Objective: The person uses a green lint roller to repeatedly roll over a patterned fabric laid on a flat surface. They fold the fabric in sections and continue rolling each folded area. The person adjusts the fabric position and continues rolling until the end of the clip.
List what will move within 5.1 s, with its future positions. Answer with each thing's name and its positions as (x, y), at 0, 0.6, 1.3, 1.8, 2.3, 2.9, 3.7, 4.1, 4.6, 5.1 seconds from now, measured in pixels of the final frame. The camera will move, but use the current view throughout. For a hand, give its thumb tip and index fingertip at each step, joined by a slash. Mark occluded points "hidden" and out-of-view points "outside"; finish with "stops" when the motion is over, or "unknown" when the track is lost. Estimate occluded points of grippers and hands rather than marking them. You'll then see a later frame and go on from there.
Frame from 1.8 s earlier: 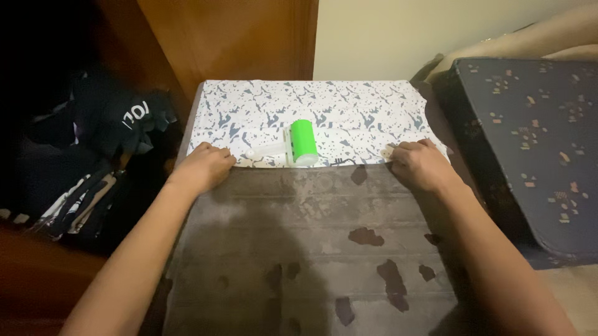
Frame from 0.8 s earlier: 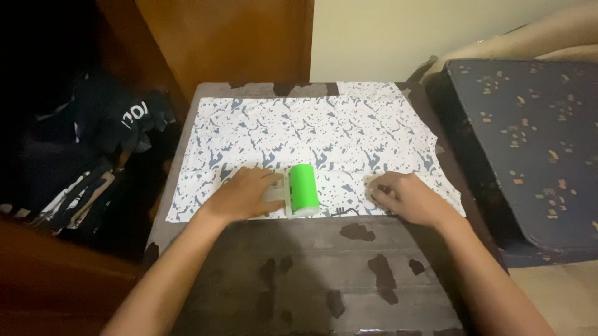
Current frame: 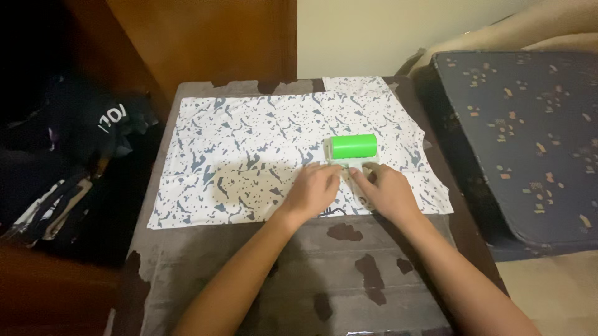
green lint roller with white handle: (352, 149) (413, 140) (409, 129) (407, 127) (410, 135) (415, 155) (385, 159) (376, 139) (373, 129) (374, 129)
left hand: (337, 175)/(341, 171) (338, 190)/(334, 171) stops
right hand: (353, 172)/(365, 171) (427, 156)/(432, 148) (411, 153)/(415, 149) (407, 147)/(410, 147) (412, 155)/(419, 157) (428, 174)/(432, 167) (392, 174)/(402, 180) (373, 160)/(381, 164) (369, 153)/(375, 152) (371, 158)/(376, 146)

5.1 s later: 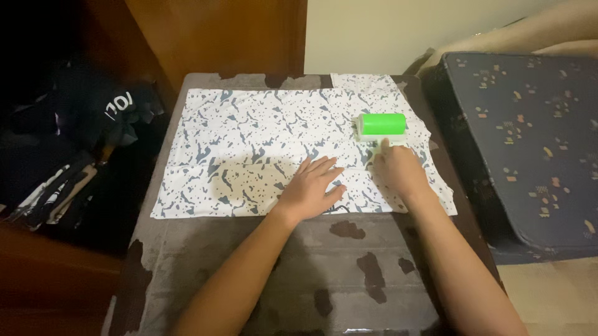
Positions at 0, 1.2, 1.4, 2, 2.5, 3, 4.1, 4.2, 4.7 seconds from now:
green lint roller with white handle: (383, 127) (390, 160) (377, 155) (359, 137) (359, 141) (316, 193) (319, 248) stops
white shirt with gray speckled pattern: (304, 149) (304, 149) (304, 149) (304, 149) (304, 149) (304, 149) (304, 149) (304, 149) (288, 165)
left hand: (343, 188)/(341, 169) (342, 187)/(340, 168) (341, 185)/(339, 167) (331, 177)/(328, 163) (324, 174)/(323, 159) (274, 179)/(268, 157) (287, 158)/(284, 142) (300, 144)/(297, 130) (341, 90)/(327, 91)
right hand: (380, 156)/(385, 144) (395, 186)/(403, 183) (385, 176)/(391, 174) (359, 162)/(365, 159) (363, 169)/(367, 154) (350, 201)/(341, 191) (367, 169)/(365, 163) (382, 133)/(384, 131) (390, 91)/(402, 93)

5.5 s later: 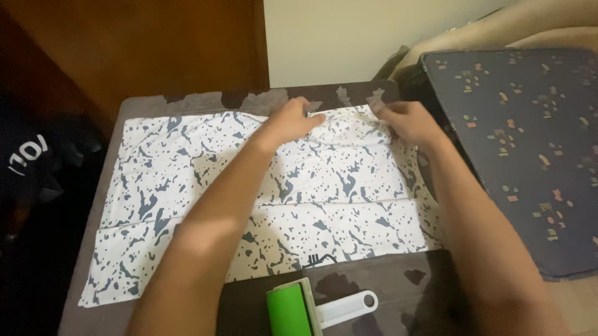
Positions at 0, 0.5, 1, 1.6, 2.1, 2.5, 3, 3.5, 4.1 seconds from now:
white shirt with gray speckled pattern: (269, 187) (268, 184) (266, 189) (265, 185) (270, 183) (275, 182) (278, 185) (282, 187) (280, 178)
left hand: (323, 118)/(306, 107) (321, 91)/(312, 65) (293, 160)/(306, 163) (319, 133)/(310, 133) (199, 127)/(206, 100) (134, 134)/(139, 123) (112, 174)/(111, 165) (110, 188)/(125, 184) (210, 171)/(199, 151)
right hand: (377, 111)/(387, 112) (371, 82)/(374, 82) (415, 134)/(404, 136) (381, 124)/(390, 121) (361, 125)/(353, 96) (373, 119)/(373, 107) (398, 136)/(401, 128) (397, 158)/(395, 150) (336, 146)/(348, 121)

